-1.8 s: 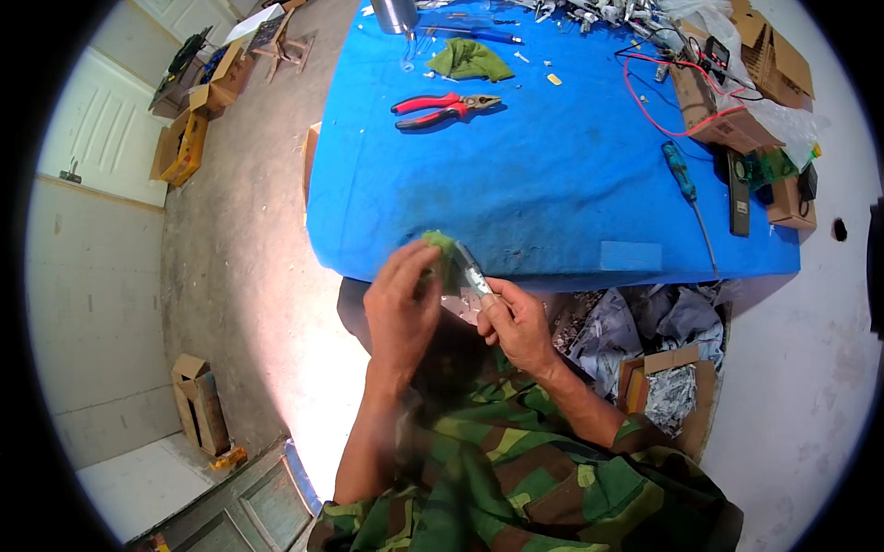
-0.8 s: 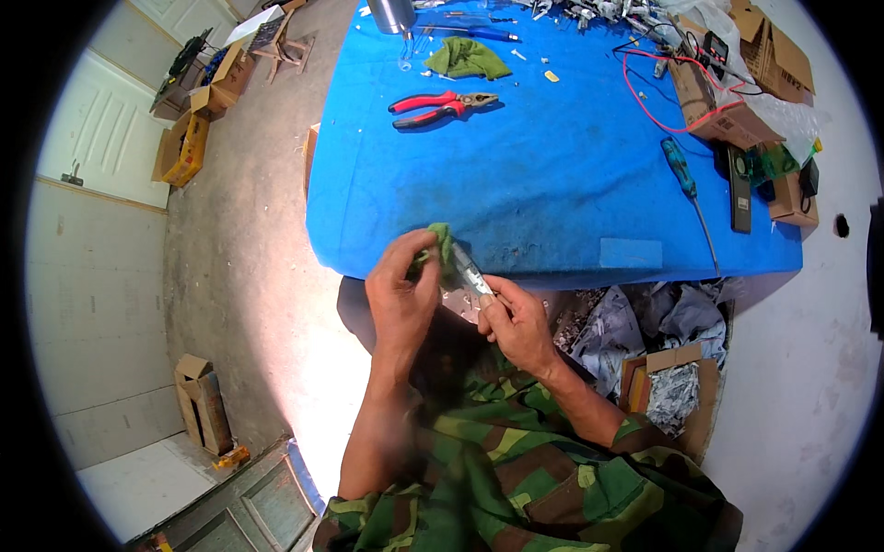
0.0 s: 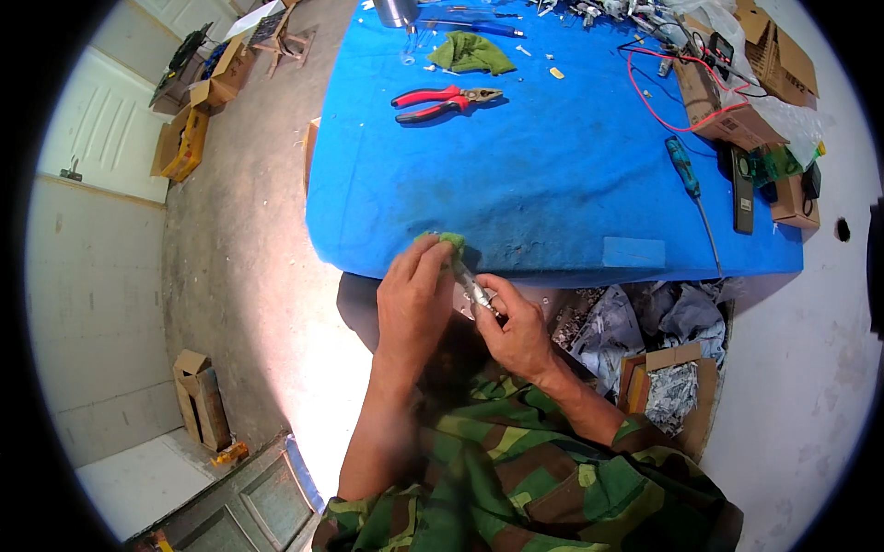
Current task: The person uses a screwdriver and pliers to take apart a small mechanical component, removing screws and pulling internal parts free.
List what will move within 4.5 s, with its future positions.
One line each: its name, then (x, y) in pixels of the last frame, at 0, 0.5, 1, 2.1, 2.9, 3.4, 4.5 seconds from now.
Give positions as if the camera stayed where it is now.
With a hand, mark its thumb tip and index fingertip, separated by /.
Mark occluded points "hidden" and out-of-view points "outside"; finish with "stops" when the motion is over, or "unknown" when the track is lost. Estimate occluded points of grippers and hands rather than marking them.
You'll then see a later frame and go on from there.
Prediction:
green cloth: (450, 244) (438, 248) (450, 242) (457, 232) (430, 223) (458, 240) (401, 224)
slim silver metal component: (472, 286) (472, 276) (467, 234) (481, 251) (472, 245) (450, 227) (459, 238)
left hand: (443, 263)/(445, 245) (434, 263)/(433, 245) (453, 273)/(456, 251) (451, 251)/(452, 233) (428, 223)/(425, 209) (470, 271)/(473, 249) (382, 214)/(379, 202)
right hand: (479, 307)/(479, 280) (478, 299)/(479, 276) (485, 260)/(483, 235) (485, 261)/(482, 234) (480, 257)/(479, 233) (488, 269)/(482, 236) (484, 262)/(476, 235)

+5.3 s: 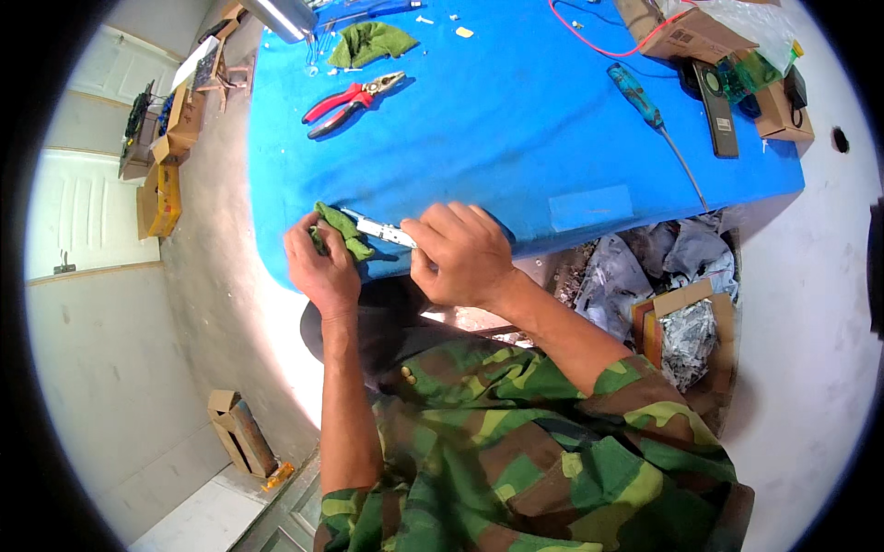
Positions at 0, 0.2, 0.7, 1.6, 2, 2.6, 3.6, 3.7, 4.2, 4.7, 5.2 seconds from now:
green cloth: (340, 230) (343, 231) (345, 228) (348, 246) (384, 244) (355, 234) (358, 236) (360, 238) (383, 237) (368, 246) (366, 244)
slim silver metal component: (391, 233) (390, 231) (391, 230) (400, 234) (382, 228) (399, 238) (400, 240) (400, 240) (408, 241) stops
left hand: (322, 225)/(314, 215) (323, 225)/(316, 215) (325, 223)/(317, 213) (321, 239)/(320, 229) (413, 270)/(406, 251) (346, 228)/(338, 216) (358, 237)/(349, 227) (363, 244)/(353, 233) (387, 248)/(379, 235) (374, 246)/(363, 237) (385, 263)/(375, 249)

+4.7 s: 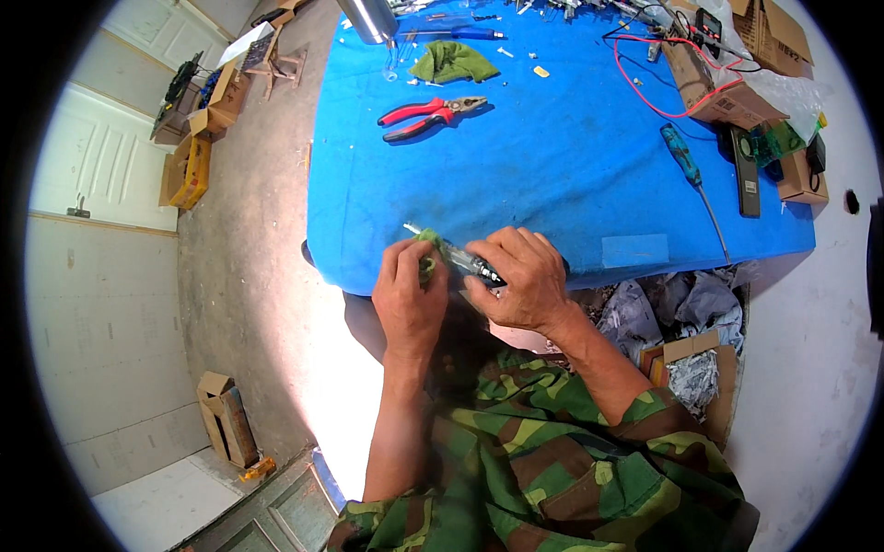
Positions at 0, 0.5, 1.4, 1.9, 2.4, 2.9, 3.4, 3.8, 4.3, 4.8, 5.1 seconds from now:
green cloth: (428, 254) (428, 251) (411, 259) (439, 248) (409, 258) (430, 251) (439, 252) (445, 248) (438, 254) (422, 247) (426, 252)
slim silver metal component: (461, 258) (467, 261) (456, 258) (461, 260) (456, 260) (459, 260) (482, 270) (467, 262) (419, 242) (459, 253) (457, 254)
left hand: (433, 255)/(426, 245) (442, 273)/(438, 258) (405, 261)/(398, 246) (436, 265)/(432, 248) (405, 260)/(400, 246) (427, 262)/(425, 247) (450, 278)/(450, 260) (443, 266)/(438, 251) (457, 275)/(455, 261) (414, 251)/(409, 237) (426, 261)/(422, 249)

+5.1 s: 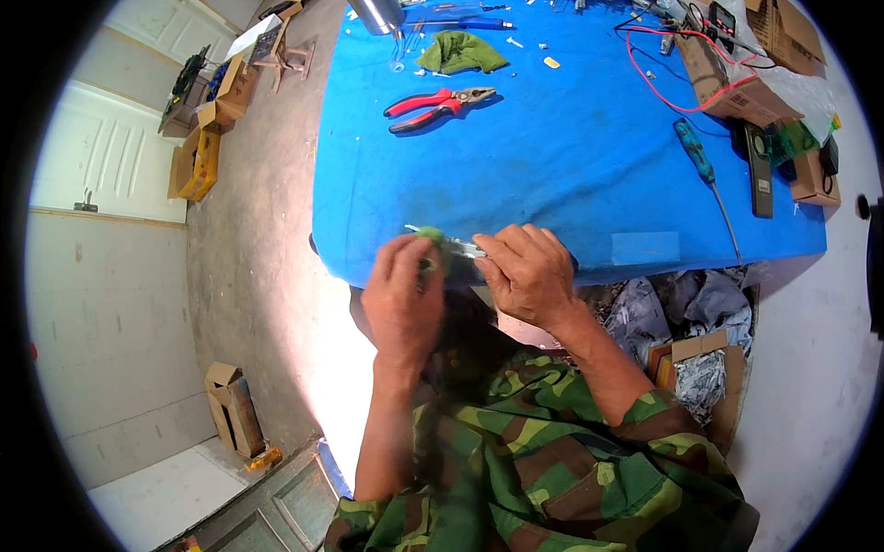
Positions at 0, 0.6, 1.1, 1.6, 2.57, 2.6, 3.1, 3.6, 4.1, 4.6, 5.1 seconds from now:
green cloth: (432, 246) (407, 244) (435, 233) (373, 231) (385, 169) stops
slim silver metal component: (463, 248) (456, 245) (465, 246) (462, 242) (448, 247) (449, 246) (450, 254) (441, 256) (419, 250) (401, 263) (426, 252)
teal-handled screwdriver: (711, 179) (711, 179) (711, 179) (711, 179) (711, 179) (711, 179) (711, 179) (711, 179) (711, 179) (703, 185) (659, 183)
left hand: (431, 256)/(427, 244) (400, 242)/(395, 227) (435, 248)/(431, 234) (352, 220)/(347, 209) (364, 244)/(356, 230) (364, 240)/(355, 227) (415, 150)/(408, 128) (419, 141)/(413, 118) (612, 176)/(618, 149) (673, 171)/(693, 151) (614, 205)/(615, 181)
right hand: (481, 262)/(482, 242) (479, 259)/(482, 240) (485, 253)/(486, 239) (491, 250)/(491, 237) (486, 258)/(484, 243) (487, 260)/(484, 245) (474, 273)/(478, 243) (469, 274)/(475, 251) (456, 276)/(454, 247) (433, 283)/(435, 269) (450, 282)/(458, 267)

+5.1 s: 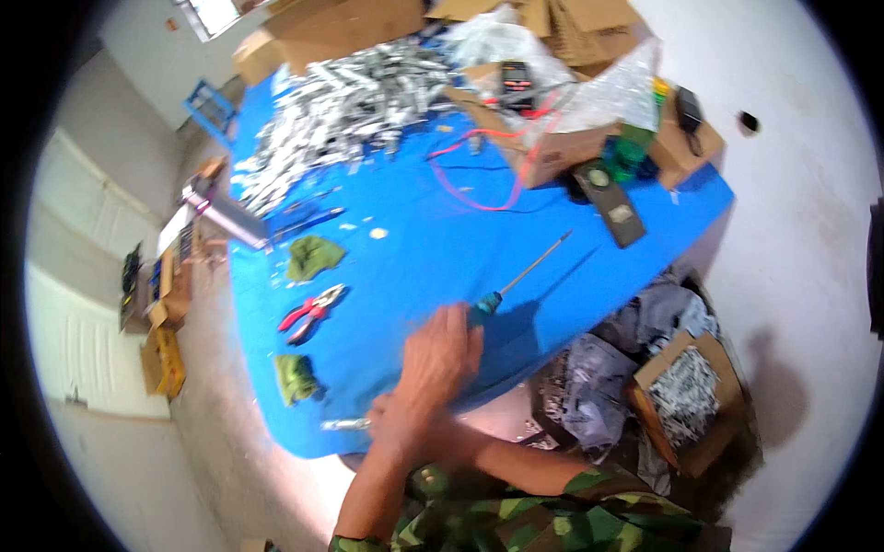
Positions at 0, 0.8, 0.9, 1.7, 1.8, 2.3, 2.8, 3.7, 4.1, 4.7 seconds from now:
slim silver metal component: (349, 424) (384, 428) (388, 431) (389, 432) (386, 431) stops
teal-handled screwdriver: (497, 297) (344, 492) (348, 497) (354, 507) (358, 506) (353, 504) stops
left hand: (470, 333)/(462, 314) (355, 525)/(335, 508) (359, 526)/(338, 510) (362, 533)/(341, 520) (369, 533)/(347, 520) (357, 528)/(339, 514) (356, 520)/(341, 503) (363, 518)/(343, 499) (358, 523)/(339, 504) (355, 526)/(337, 505)
right hand: (377, 439)/(378, 426) (399, 444)/(404, 426) (400, 446)/(406, 427) (397, 453)/(400, 446) (393, 448)/(395, 444) (396, 432)/(399, 443) (391, 436)/(400, 445) (390, 435)/(402, 442) (391, 437)/(404, 444) (391, 439)/(410, 451)

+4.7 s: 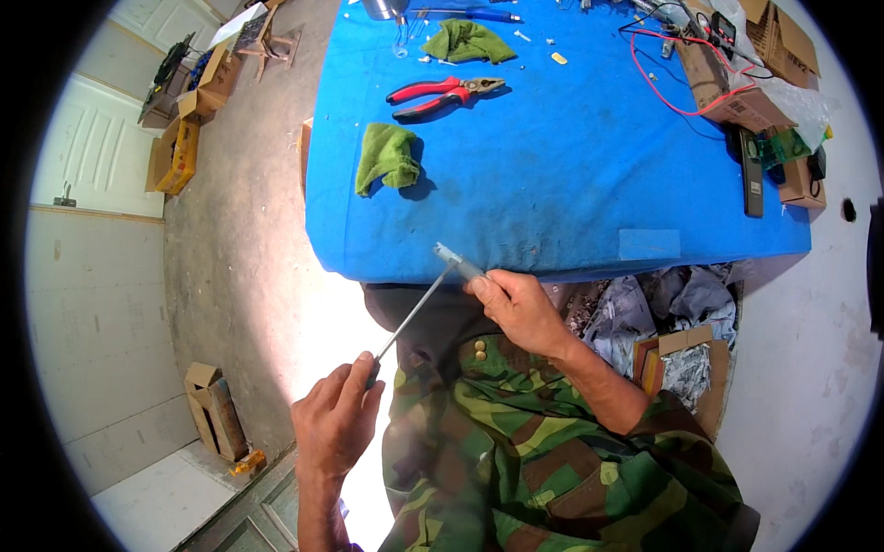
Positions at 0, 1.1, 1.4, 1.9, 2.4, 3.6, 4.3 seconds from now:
left hand: (374, 388)/(369, 354) (381, 390)/(370, 353) (370, 388)/(361, 354) (377, 388)/(374, 362) (374, 400)/(360, 371) (373, 398)/(367, 364) (367, 400)/(372, 370)
right hand: (474, 282)/(483, 306) (469, 291)/(486, 305) (468, 289)/(476, 306) (461, 286)/(460, 300) (460, 287)/(448, 301) (468, 292)/(477, 303) (464, 294)/(478, 297)

